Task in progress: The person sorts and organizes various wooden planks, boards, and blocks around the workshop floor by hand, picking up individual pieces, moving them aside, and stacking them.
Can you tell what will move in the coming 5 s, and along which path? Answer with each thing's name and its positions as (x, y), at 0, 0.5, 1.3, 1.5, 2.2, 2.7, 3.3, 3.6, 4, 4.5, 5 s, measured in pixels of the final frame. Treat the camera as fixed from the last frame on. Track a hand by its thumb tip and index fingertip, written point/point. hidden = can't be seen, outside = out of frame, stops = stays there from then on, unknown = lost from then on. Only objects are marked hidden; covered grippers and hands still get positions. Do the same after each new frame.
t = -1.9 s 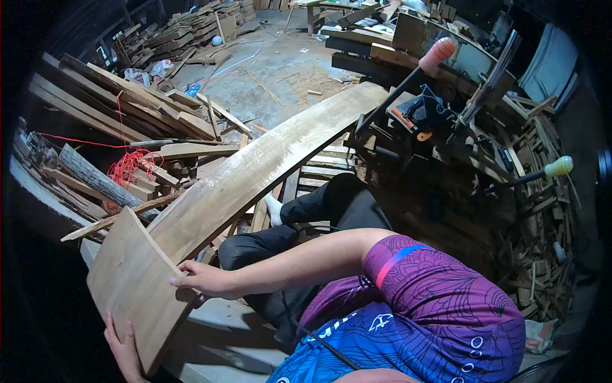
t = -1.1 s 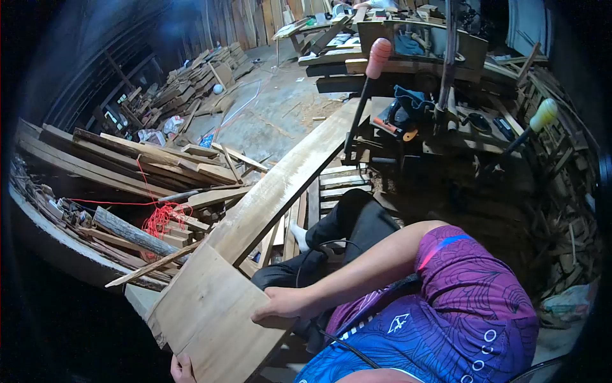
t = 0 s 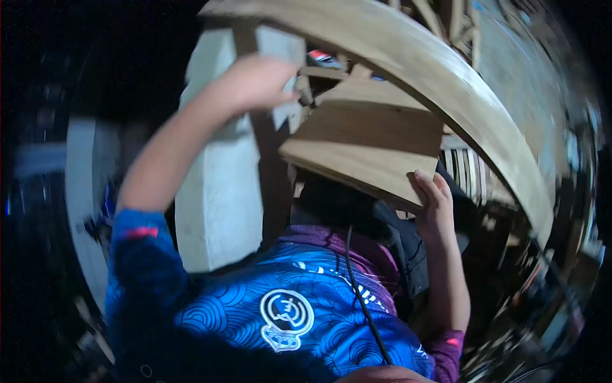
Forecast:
wide square wooden board: (368, 139) (330, 115) (306, 135) (306, 135) (306, 135) (306, 135) (306, 135) (306, 135) (306, 135) (306, 135) hidden
long pale rough-edged plank: (430, 72) (430, 72) (430, 72) (430, 72) (425, 85) (361, 58) (377, 85) (387, 100) (381, 104) (379, 110) (389, 93)
left hand: (293, 95)/(290, 75) (276, 97)/(264, 94) (277, 100)/(276, 82) (277, 105)/(278, 83) outside/(282, 3) (200, 12)/(208, 15) (361, 82)/(358, 82) (351, 100)/(351, 107) (342, 111)/(347, 122) (335, 111)/(340, 120) (366, 65)/(364, 70)
right hand: (420, 172)/(415, 168) (332, 103)/(338, 106) (383, 139)/(379, 127) (503, 178)/(480, 150) (519, 168)/(513, 157) (467, 91)/(460, 88) (473, 118)/(475, 111) (483, 187)/(487, 182) (480, 179)/(483, 175) (479, 169)/(483, 165) (478, 158)/(478, 159)

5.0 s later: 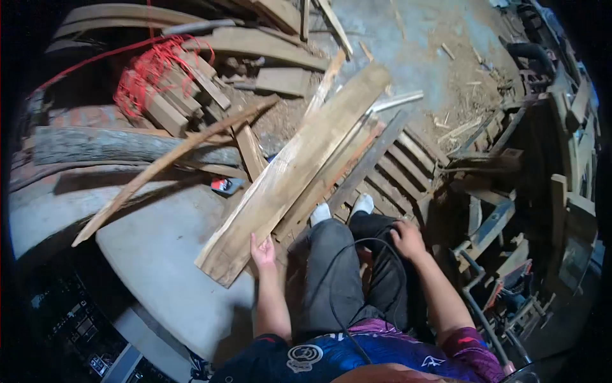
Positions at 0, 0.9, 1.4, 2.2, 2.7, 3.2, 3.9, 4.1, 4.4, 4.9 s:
long pale rough-edged plank: (292, 172) (255, 33) outside outside hidden (132, 4) (194, 4) outside stops
left hand: (251, 233)/(254, 227) outside outside unknown

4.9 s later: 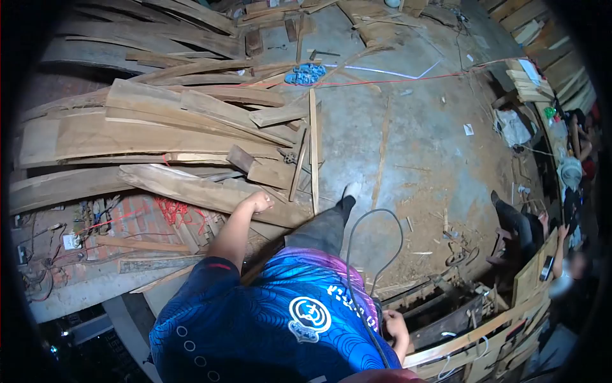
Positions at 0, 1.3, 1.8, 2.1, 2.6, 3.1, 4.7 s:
left hand: (275, 201)/(270, 207) (310, 88)/(308, 96) (265, 63)/(268, 66) (277, 54)/(278, 57) outside outside outside
right hand: (384, 312)/(380, 313) (391, 14)/(391, 14) (371, 3)/(371, 4) outside/(361, 2) outside (402, 27)/(403, 34) (331, 6)/(337, 10)

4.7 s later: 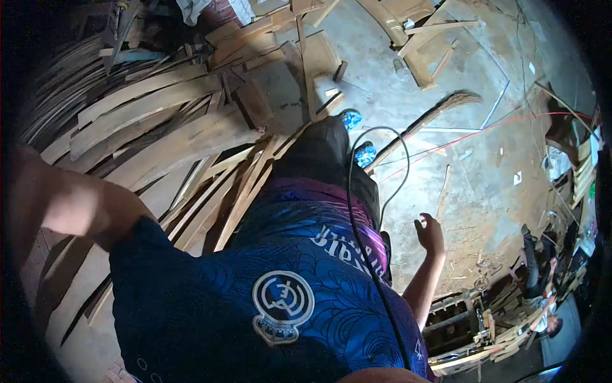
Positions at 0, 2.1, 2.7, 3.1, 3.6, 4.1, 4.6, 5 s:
right hand: (417, 221)/(423, 214) (309, 4)/(316, 9) (235, 12)/(240, 6) (247, 1)/(251, 2) outside (225, 32)/(220, 31) (227, 37)/(225, 35) (225, 29)/(222, 30)

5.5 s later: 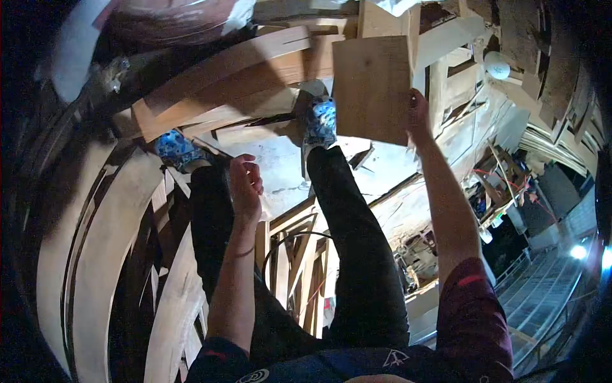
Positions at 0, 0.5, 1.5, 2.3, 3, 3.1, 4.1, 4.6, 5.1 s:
small rectangular wooden board: (373, 89) (386, 45) (374, 43) stops
short narrow wooden plank: (239, 57) (239, 57) (239, 57) (232, 83) (239, 171) (243, 175) (214, 178) (202, 192) (190, 196)
wide orange-brown plank: (239, 84) (239, 84) (239, 84) (239, 84) (212, 71) (213, 73) (191, 164) (170, 166) (168, 170)
pale plank with dark edge: (244, 108) (244, 108) (244, 108) (244, 108) (244, 108) (244, 108) (244, 108) (244, 108) (203, 107)
left hand: (238, 161)/(254, 161) (279, 157)/(295, 162) (274, 154)/(292, 159) (221, 164)/(222, 157) (195, 175)/(209, 169) (189, 178)/(206, 170) (186, 180)/(185, 168) (193, 186)/(180, 180) (174, 188)/(169, 179)
right hand: (399, 94)/(401, 93) (413, 37)/(415, 38) (374, 80)/(362, 90) (247, 123)/(243, 96) (226, 87)/(204, 51) (221, 85)/(207, 45) (218, 200)/(201, 152) (200, 118)/(196, 86) (227, 121)/(227, 90)

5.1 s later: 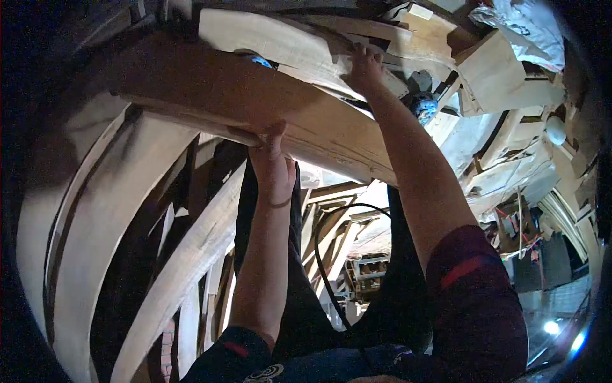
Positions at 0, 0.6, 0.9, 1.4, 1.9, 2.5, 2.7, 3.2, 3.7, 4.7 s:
short narrow wooden plank: (251, 139) (242, 137) (257, 145) (354, 167) (375, 170) (398, 180) (412, 185) (418, 170) (415, 161) (360, 107)
wide orange-brown plank: (263, 101) (257, 101) (276, 111) (368, 138) (392, 146) (420, 156) (426, 163) (434, 185) (436, 163) (436, 163)
pale plank with dark edge: (306, 50) (303, 60) (317, 74) (441, 177) (433, 170) (468, 197) stops
left hand: (282, 126)/(266, 112) (270, 134)/(246, 114) (279, 133)/(261, 118) (366, 148)/(356, 138) (389, 160)/(380, 139) (405, 179)/(401, 152) (417, 188)/(412, 162) (414, 180)/(408, 170) (407, 181)/(400, 171) (389, 192)/(383, 179)
right hand: (341, 76)/(355, 45) (349, 78)/(353, 63) (361, 100)/(366, 95) (424, 214)/(429, 219) (411, 188)/(410, 190) (404, 199)/(437, 160) (403, 207)/(437, 170) (414, 196)/(436, 198) (415, 165)/(423, 160) (371, 126)/(380, 104)

